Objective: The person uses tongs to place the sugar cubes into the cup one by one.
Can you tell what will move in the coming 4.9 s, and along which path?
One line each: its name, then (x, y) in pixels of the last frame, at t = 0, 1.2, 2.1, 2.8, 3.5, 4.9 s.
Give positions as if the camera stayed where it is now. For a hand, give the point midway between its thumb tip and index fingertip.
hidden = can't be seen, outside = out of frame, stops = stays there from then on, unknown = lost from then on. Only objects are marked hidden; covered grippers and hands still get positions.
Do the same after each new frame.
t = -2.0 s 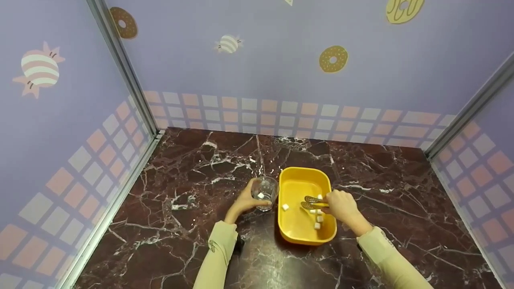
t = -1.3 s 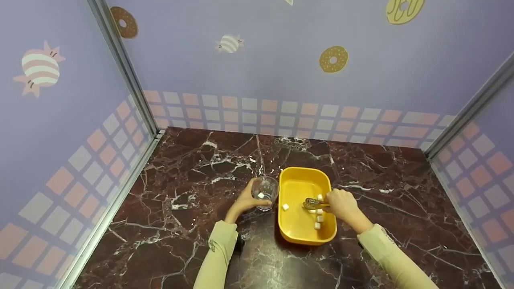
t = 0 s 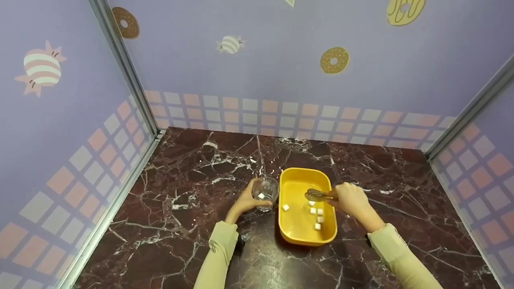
metal tongs: (319, 196) (307, 182) (285, 183) (278, 187) (292, 180) (319, 190)
right hand: (325, 197) (313, 183) (291, 183) (286, 188) (296, 180) (326, 192)

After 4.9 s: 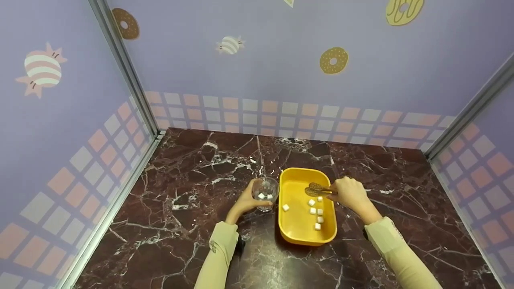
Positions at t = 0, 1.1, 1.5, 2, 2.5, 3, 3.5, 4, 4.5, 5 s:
metal tongs: (319, 190) (320, 198) (320, 198) (320, 199) (320, 199) (319, 196) (316, 192) (310, 188) (300, 184) (287, 184)
right hand: (326, 192) (327, 199) (328, 198) (328, 198) (329, 199) (327, 196) (323, 192) (317, 189) (306, 185) (294, 185)

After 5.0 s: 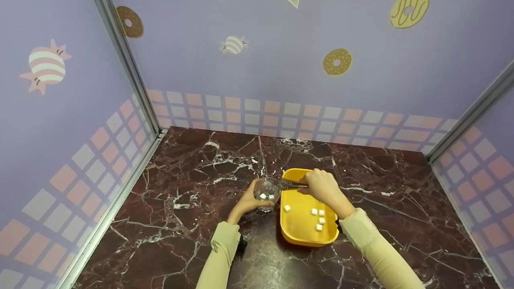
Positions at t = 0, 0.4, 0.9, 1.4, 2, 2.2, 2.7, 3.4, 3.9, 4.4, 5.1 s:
metal tongs: (289, 185) (282, 187) (282, 188) (291, 187) (305, 190) (310, 191) (318, 199) (321, 207) stops
right hand: (297, 186) (292, 188) (292, 190) (298, 189) (312, 192) (317, 195) (326, 201) (329, 207) stops

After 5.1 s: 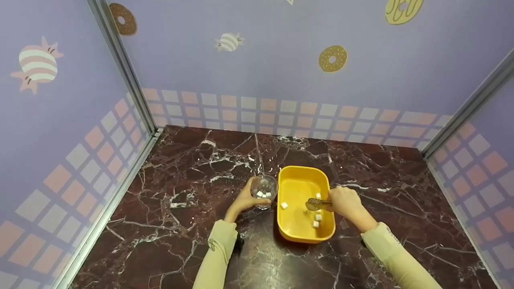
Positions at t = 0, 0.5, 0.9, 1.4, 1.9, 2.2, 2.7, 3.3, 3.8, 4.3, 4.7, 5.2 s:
metal tongs: (319, 204) (317, 199) (313, 193) (303, 185) (288, 181) (280, 183) (276, 185) (279, 184) (292, 181) (307, 183) (314, 185) (318, 189)
right hand: (326, 204) (325, 198) (321, 193) (309, 186) (295, 183) (287, 184) (285, 186) (288, 186) (297, 181) (313, 186) (322, 186) (324, 187)

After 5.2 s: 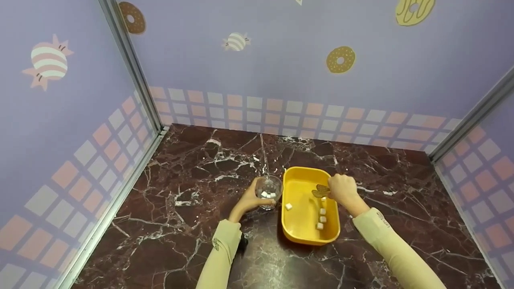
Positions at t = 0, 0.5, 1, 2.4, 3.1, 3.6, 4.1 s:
metal tongs: (323, 191) (324, 194) (324, 193) (325, 195) (319, 189) (307, 181) (291, 180)
right hand: (329, 189) (328, 189) (330, 185) (333, 192) (328, 187) (315, 182) (298, 181)

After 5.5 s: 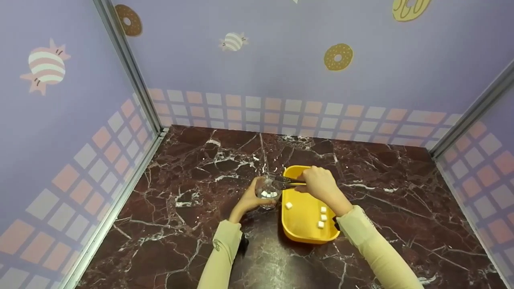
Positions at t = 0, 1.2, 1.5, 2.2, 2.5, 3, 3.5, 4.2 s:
metal tongs: (288, 182) (316, 188) (320, 192) (327, 198) (327, 201) (328, 206) (327, 206) (327, 201)
right hand: (294, 183) (322, 190) (328, 192) (335, 196) (336, 198) (335, 202) (335, 202) (336, 196)

